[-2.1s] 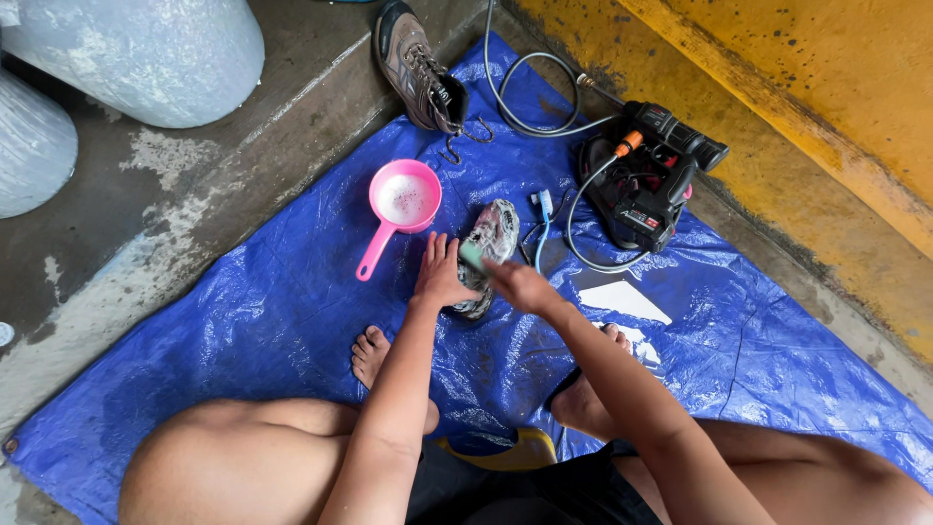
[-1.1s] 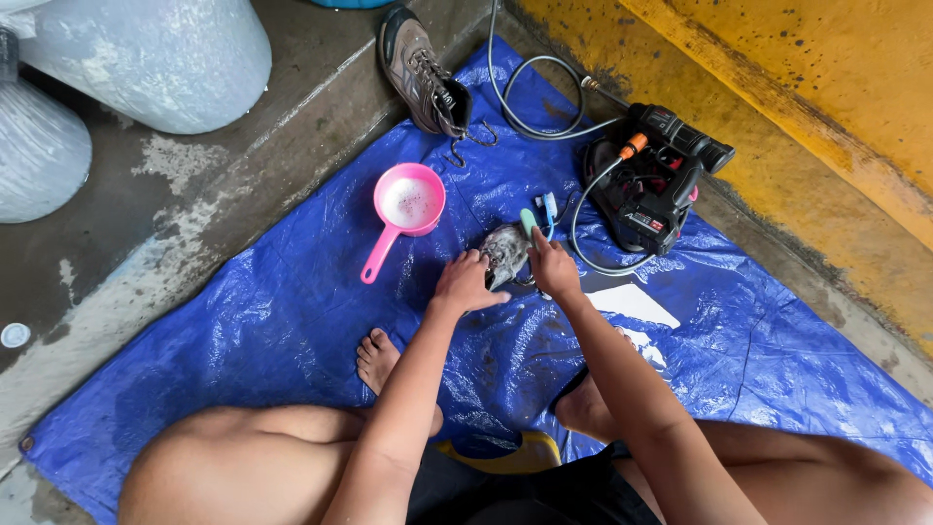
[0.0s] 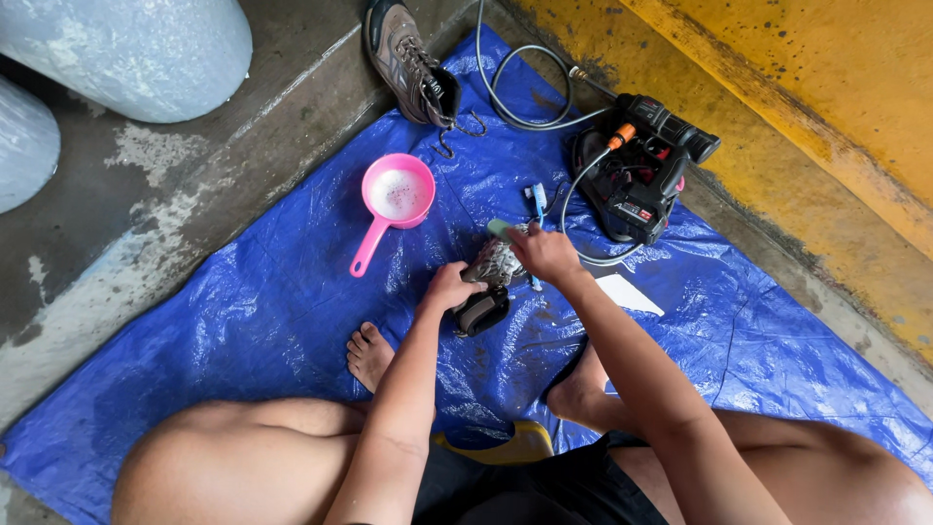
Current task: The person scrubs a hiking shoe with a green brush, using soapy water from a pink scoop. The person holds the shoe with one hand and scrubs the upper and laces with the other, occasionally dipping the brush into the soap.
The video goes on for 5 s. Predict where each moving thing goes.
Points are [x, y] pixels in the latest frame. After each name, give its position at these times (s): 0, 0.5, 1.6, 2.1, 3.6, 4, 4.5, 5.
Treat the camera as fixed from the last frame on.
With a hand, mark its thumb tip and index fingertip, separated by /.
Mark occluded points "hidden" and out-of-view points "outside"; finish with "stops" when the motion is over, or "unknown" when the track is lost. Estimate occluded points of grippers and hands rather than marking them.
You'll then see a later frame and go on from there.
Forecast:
soapy hiking shoe: [488, 281] [476, 250] [480, 254] [479, 255] [473, 243] stops
green scrub brush: [504, 230] [478, 219] [500, 232] [491, 238] [487, 231] [487, 234] [496, 238] [488, 236]
left hand: [489, 287]/[474, 273] [469, 262]/[450, 243] [465, 275]/[448, 245] [462, 289]/[444, 256] [455, 275]/[440, 258] [458, 277]/[441, 257] [460, 269]/[446, 239] [456, 223]/[449, 236]
right hand: [510, 247]/[506, 233] [488, 240]/[481, 216] [508, 255]/[508, 225] [497, 261]/[498, 229] [501, 246]/[493, 225] [502, 242]/[495, 223] [482, 255]/[499, 265] [480, 253]/[491, 262]

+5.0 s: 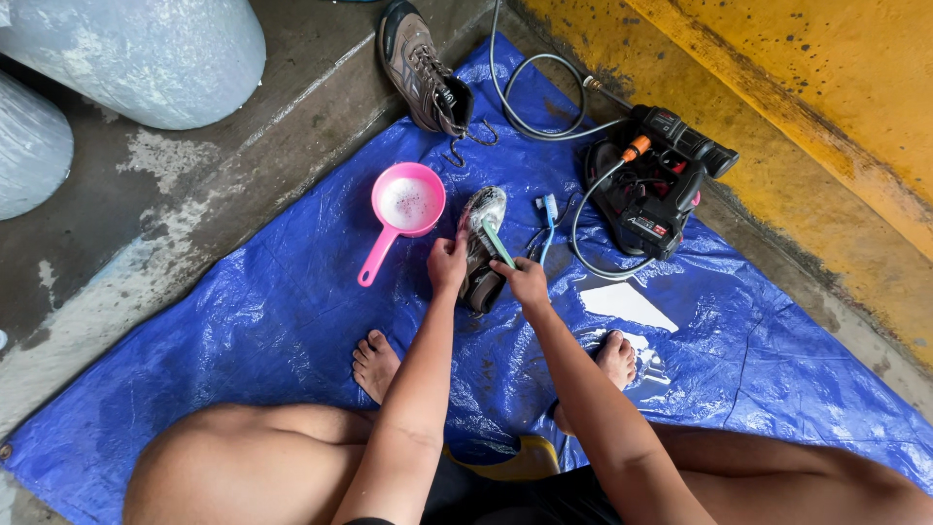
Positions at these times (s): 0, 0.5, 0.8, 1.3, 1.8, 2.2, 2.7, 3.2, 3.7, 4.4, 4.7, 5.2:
green scrub brush: [497, 245] [494, 238] [496, 228] [492, 230] [493, 243] [501, 245] [500, 245] [499, 245] [487, 264] [479, 239] [481, 239] [481, 270]
left hand: [464, 231]/[457, 243] [498, 297]/[465, 243] [497, 293]/[457, 249] [497, 290]/[446, 237] [494, 291]/[456, 246] [494, 291]/[456, 246] [495, 292]/[456, 246] [496, 292]/[455, 246] [495, 293]/[457, 247] [493, 292]/[454, 247] [492, 297]/[456, 257] [495, 309]/[452, 246]
right hand: [488, 262]/[499, 272] [498, 238]/[509, 237] [500, 228]/[516, 227] [496, 232]/[513, 232] [497, 243]/[509, 241] [505, 243]/[514, 239] [507, 242]/[519, 241] [503, 240]/[520, 238] [493, 261]/[515, 256] [488, 238]/[510, 244] [487, 237]/[514, 245] [484, 260]/[510, 263]

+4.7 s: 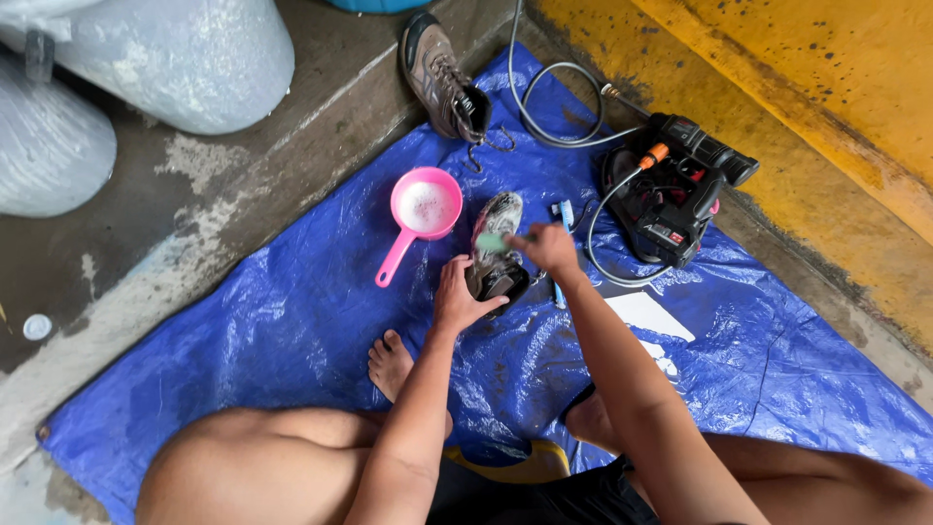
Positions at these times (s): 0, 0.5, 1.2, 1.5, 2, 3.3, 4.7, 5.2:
green scrub brush: [497, 244] [496, 274] [499, 268] [482, 262] [491, 245] [479, 258] [520, 260] [478, 211]
left hand: [506, 301]/[472, 261] [509, 313]/[468, 250] [507, 309]/[463, 249] [510, 311]/[461, 246] [508, 310]/[458, 245] [512, 308]/[464, 247] [499, 302]/[473, 258] [488, 292]/[468, 252]
right hand: [502, 242]/[529, 250] [499, 265]/[525, 268] [504, 261]/[529, 261] [486, 256]/[514, 252] [495, 243]/[522, 242] [470, 250]/[497, 238] [526, 254]/[553, 268] [484, 221]/[488, 203]

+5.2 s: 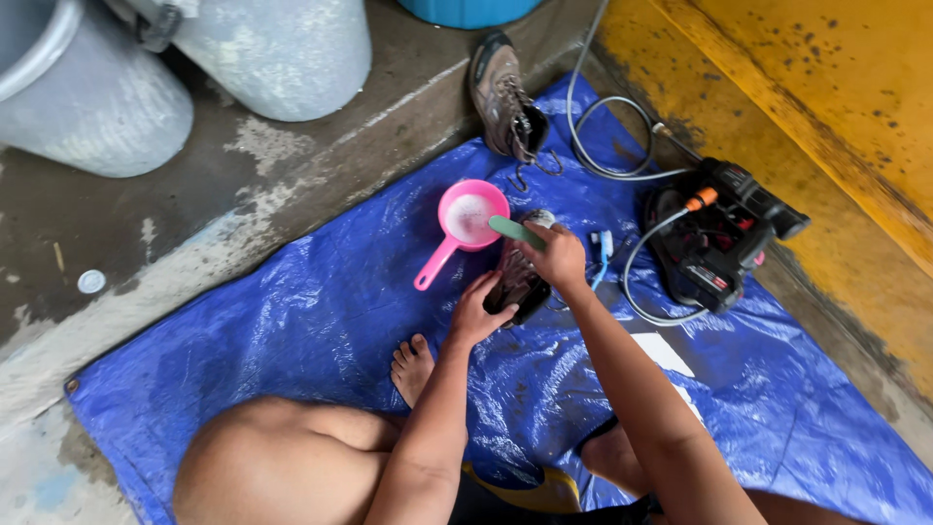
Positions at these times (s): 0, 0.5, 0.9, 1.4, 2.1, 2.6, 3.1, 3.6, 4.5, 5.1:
soapy hiking shoe: [522, 271] [506, 266] [509, 268] [516, 263] [514, 265] [515, 266] [518, 267] [515, 266] [532, 264] [540, 265]
green scrub brush: [515, 230] [482, 225] [508, 246] [532, 289] [532, 286] [525, 284] [516, 300] [518, 301] [543, 278] [531, 295]
left hand: [516, 311]/[500, 269] [497, 298]/[488, 275] [513, 317]/[481, 272] [515, 315]/[485, 269] [514, 307]/[485, 272] [516, 308]/[485, 272] [519, 311]/[487, 272] [514, 310]/[482, 273] [520, 309]/[490, 243] [526, 305]/[501, 232]
right hand: [519, 241]/[525, 224] [484, 223]/[493, 226] [515, 252]/[522, 239] [536, 298]/[539, 279] [535, 300]/[542, 284] [526, 299]/[532, 286] [522, 313]/[522, 292] [527, 314]/[524, 292] [543, 293]/[549, 277] [539, 306]/[538, 288]

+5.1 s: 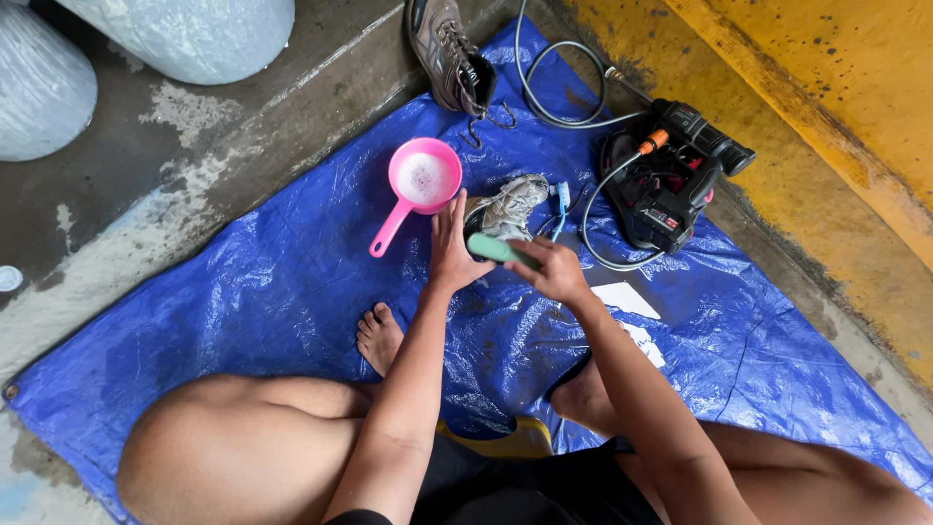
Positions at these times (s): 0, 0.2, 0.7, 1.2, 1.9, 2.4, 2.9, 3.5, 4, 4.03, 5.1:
soapy hiking shoe: [504, 219] [502, 216] [502, 212] [503, 218] [507, 224] [508, 226] [504, 232] [498, 241] stops
green scrub brush: [497, 251] [502, 242] [501, 242] [491, 251] [495, 220] [502, 214] [495, 222] [471, 262] [470, 257] [469, 264] [465, 252]
left hand: [492, 262]/[462, 186] [489, 257]/[460, 188] [488, 249]/[456, 185] [489, 266]/[461, 192] [487, 271]/[462, 197] [490, 273]/[466, 199] [481, 282]/[464, 214] [449, 257]/[449, 243] [448, 255]/[448, 245] [448, 255]/[449, 245] [434, 238]/[442, 243]
right hand: [505, 262]/[504, 243] [510, 261]/[514, 238] [508, 258]/[513, 237] [496, 260]/[497, 240] [499, 233]/[502, 217] [502, 233]/[509, 216] [499, 239]/[506, 223] [480, 276]/[478, 254] [480, 275]/[477, 253] [482, 274]/[480, 251] [479, 267]/[476, 246]

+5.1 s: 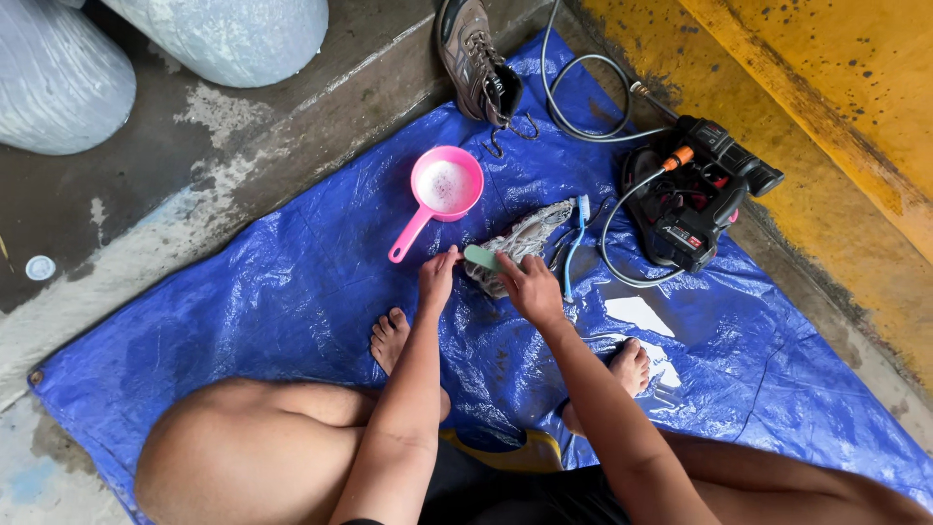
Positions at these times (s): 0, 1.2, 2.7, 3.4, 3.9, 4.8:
green scrub brush: [485, 260] [502, 262] [497, 287] [529, 272] [530, 276] [522, 244]
left hand: [454, 244]/[462, 249] [471, 256]/[466, 254] [476, 258]/[467, 256] [480, 261]/[466, 252] [503, 244]/[475, 236] [519, 201]/[518, 193]
right hand: [498, 275]/[497, 254] [516, 276]/[515, 261] [510, 297]/[508, 278] [539, 286]/[541, 266] [538, 290]/[541, 267] [536, 256]/[536, 237]

